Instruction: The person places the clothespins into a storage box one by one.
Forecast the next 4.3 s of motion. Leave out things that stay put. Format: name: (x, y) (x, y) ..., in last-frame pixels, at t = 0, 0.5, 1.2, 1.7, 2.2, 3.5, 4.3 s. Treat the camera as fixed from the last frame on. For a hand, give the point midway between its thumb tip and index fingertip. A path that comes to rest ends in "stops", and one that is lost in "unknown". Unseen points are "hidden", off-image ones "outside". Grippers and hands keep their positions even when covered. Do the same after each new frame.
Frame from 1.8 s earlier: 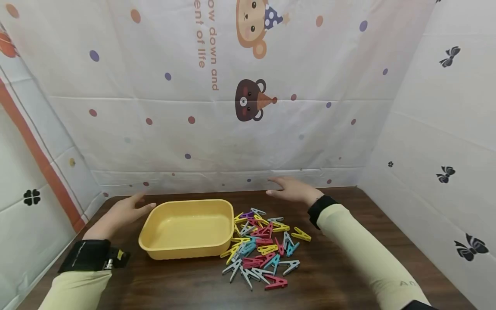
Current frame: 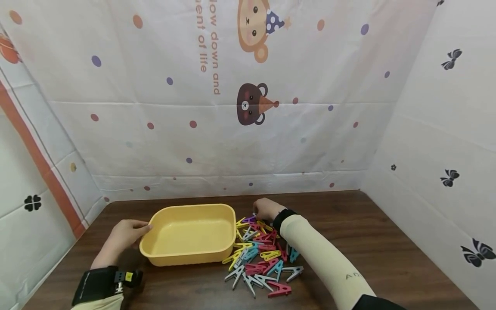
gray clothespin: (256, 214) (256, 211) (188, 187) (179, 224) (181, 238) (187, 236) (187, 236)
right hand: (256, 218) (257, 215) (189, 189) (175, 224) (182, 235) (237, 187) (274, 226)

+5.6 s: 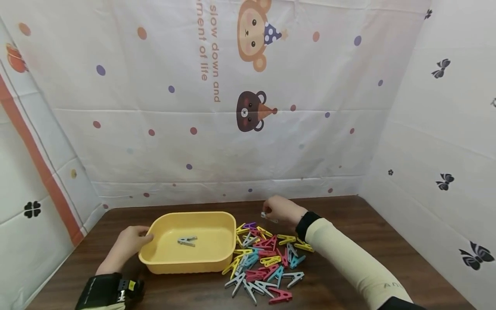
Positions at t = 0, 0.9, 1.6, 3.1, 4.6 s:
gray clothespin: (268, 217) (191, 206) (176, 234) (178, 256) (178, 256)
yellow clothespin: (304, 246) (304, 246) (304, 246) (304, 246) (294, 225)
right hand: (265, 218) (190, 208) (175, 235) (243, 217) (292, 230)

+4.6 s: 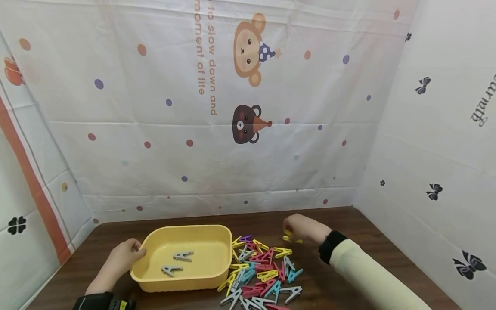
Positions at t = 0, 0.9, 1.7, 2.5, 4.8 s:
yellow clothespin: (291, 236) (184, 226) hidden (185, 252) (185, 252)
yellow clothespin: (282, 252) (282, 252) (282, 252) (282, 252) (235, 209)
right hand: (289, 242) (183, 231) (182, 250) (179, 244) (230, 213)

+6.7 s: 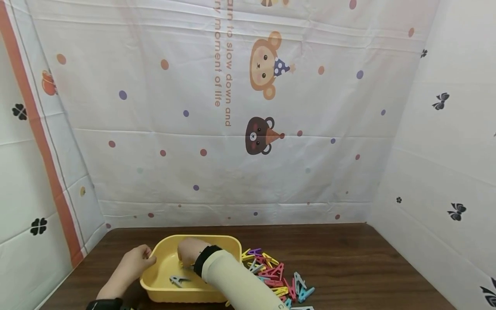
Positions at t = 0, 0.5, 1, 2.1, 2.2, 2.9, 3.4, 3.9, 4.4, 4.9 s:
yellow clothespin: (183, 264) (185, 262) (199, 255) stops
gray clothespin: (298, 282) (298, 282) hidden (297, 276) (297, 276) (296, 270) (265, 226) (194, 225) (188, 245) (182, 264)
right hand: (188, 261) (188, 266) (188, 252) (295, 280) (296, 281) (298, 274) (264, 229) (191, 232) unknown

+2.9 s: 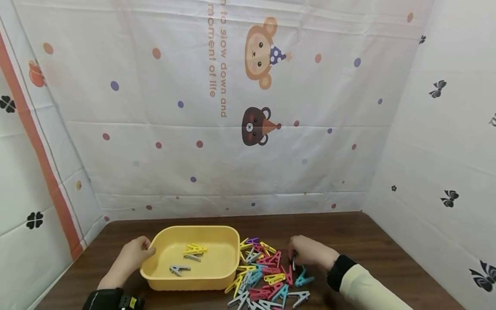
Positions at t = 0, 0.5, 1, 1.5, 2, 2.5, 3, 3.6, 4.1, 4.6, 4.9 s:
gray clothespin: (294, 260) (262, 218) (191, 219) (185, 238) (179, 257) stops
right hand: (295, 264) (261, 221) (188, 226) unknown

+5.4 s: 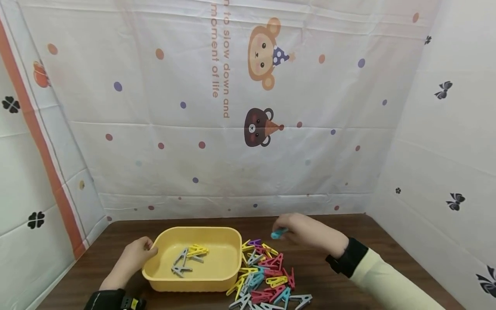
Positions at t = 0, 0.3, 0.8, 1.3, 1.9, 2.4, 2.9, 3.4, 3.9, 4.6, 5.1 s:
blue clothespin: (278, 233) (246, 209) (195, 215) (183, 248) stops
red clothespin: (290, 278) (290, 278) (290, 278) (290, 278) (290, 278) (290, 278) (290, 278) (290, 278) (291, 277) (283, 240) (225, 214)
right hand: (278, 240) (245, 215) (194, 220) (184, 250) (184, 257) (191, 240) (249, 243) (285, 274) (291, 281) (285, 247) (225, 222)

